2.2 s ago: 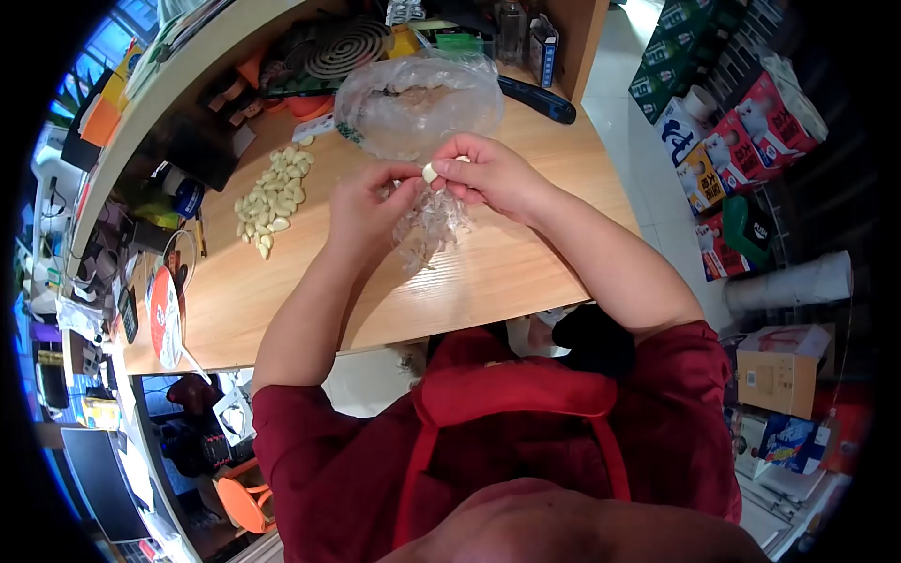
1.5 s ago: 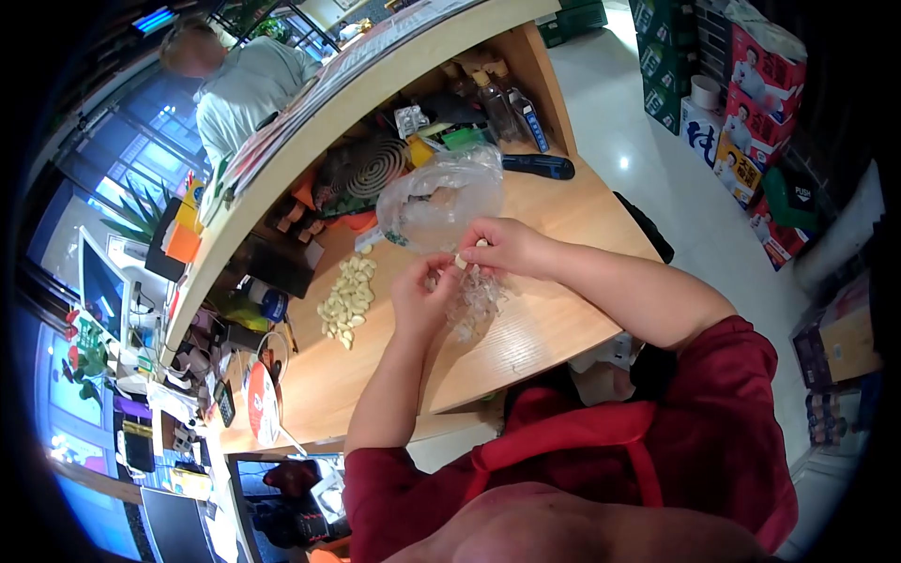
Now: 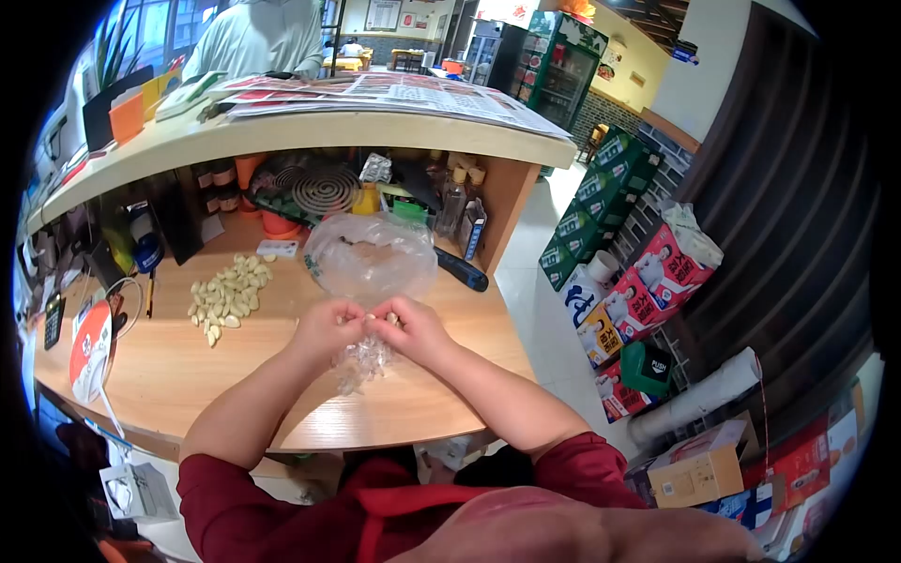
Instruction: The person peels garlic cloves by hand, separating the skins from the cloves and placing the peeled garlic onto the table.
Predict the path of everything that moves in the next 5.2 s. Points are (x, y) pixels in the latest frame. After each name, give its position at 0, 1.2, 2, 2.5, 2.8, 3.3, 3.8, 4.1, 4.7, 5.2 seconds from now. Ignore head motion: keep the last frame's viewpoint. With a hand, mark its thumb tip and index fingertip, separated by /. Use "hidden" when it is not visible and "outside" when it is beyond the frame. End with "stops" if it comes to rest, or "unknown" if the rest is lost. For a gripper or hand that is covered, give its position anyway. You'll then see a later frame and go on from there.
small handful of garlic cloves: (393, 320) (394, 314) (401, 329) hidden hidden hidden (405, 305) (405, 322) (397, 316) (399, 317)
left hand: (368, 326)/(365, 323) (348, 307)/(344, 308) (350, 301)/(357, 295) (367, 321)/(368, 310) (370, 325)/(373, 316) (363, 312)/(366, 312) (340, 287)/(340, 288) (350, 298)/(354, 300) (364, 320)/(362, 314) (366, 318)/(366, 315)
right hand: (371, 327)/(379, 314) (376, 317)/(380, 313) (384, 305)/(382, 307) (372, 317)/(373, 328) (374, 315)/(374, 329) (371, 325)/(378, 328) (385, 306)/(388, 301) (386, 303)/(383, 299) (371, 324)/(375, 314) (376, 325)/(374, 311)

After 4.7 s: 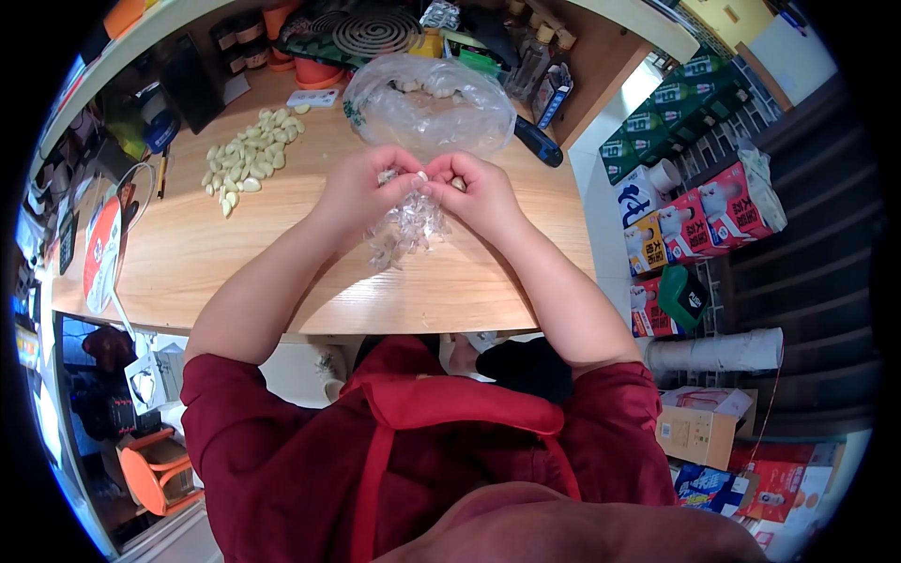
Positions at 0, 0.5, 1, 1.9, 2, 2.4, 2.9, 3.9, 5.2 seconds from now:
garlic clove: (422, 176) (427, 176) (427, 181) (438, 160) (449, 149) (437, 161) (425, 173) stops
right hand: (424, 188)/(430, 176) (431, 189)/(429, 172) (434, 187)/(432, 174) (442, 168)/(439, 161) (455, 158)/(447, 150) (443, 168)/(432, 159) (428, 181)/(425, 174) (432, 185)/(430, 174) (428, 188)/(434, 180)

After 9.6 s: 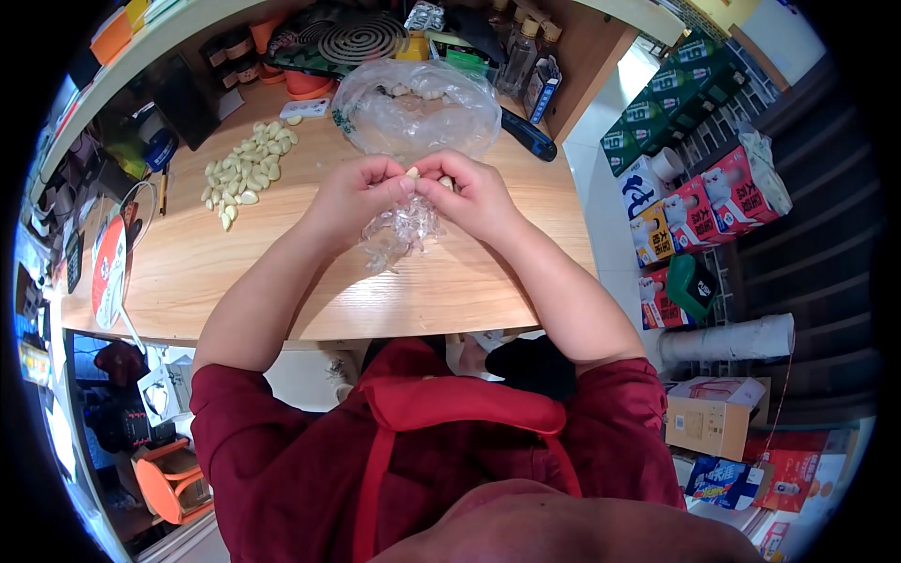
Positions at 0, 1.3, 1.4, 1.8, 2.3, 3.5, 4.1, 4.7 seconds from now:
garlic clove: (412, 173) (421, 209) (421, 208) (417, 188) (410, 190) (416, 182) (421, 181) (417, 188)
small handful of garlic cloves: (446, 183) (453, 221) (454, 222) hidden hidden (441, 187) stops
left hand: (410, 185)/(411, 186) (416, 221)/(411, 216) (415, 220)/(413, 213) (406, 195)/(405, 188) (400, 192)/(402, 186) (399, 176)/(395, 172) (396, 174)/(394, 171) (406, 191)/(408, 185)
right hand: (418, 186)/(418, 172) (426, 191)/(421, 215) (428, 191)/(422, 214) (422, 174)/(420, 196) (418, 180)/(414, 201) (414, 193)/(415, 187) (419, 193)/(421, 182) (418, 200)/(427, 186)

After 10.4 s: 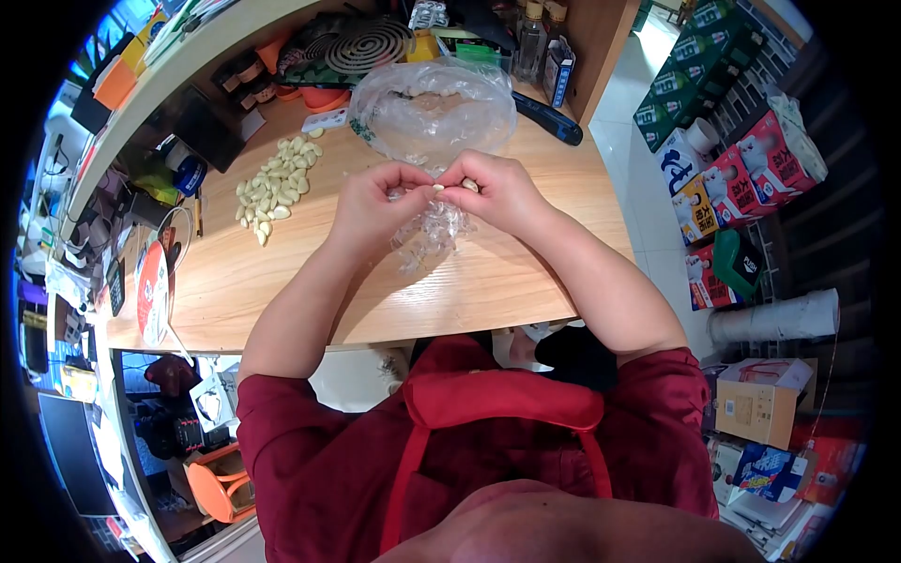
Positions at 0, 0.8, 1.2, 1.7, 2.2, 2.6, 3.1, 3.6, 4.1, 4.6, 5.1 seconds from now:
left hand: (427, 192)/(430, 185) (414, 182)/(417, 174) (425, 188)/(425, 175) (423, 193)/(425, 182) (426, 191)/(425, 180) (421, 189)/(419, 182) (408, 177)/(415, 164) (428, 190)/(425, 175) (420, 190)/(424, 179) (421, 194)/(425, 184) (423, 197)/(425, 189)
right hand: (443, 199)/(448, 184) (443, 193)/(447, 181) (448, 177)/(447, 175) (444, 184)/(445, 181) (445, 180)/(447, 178) (440, 180)/(443, 178) (446, 180)/(440, 172) (442, 185)/(439, 173) (441, 182)/(439, 173) (444, 187)/(440, 178) (446, 189)/(443, 181)

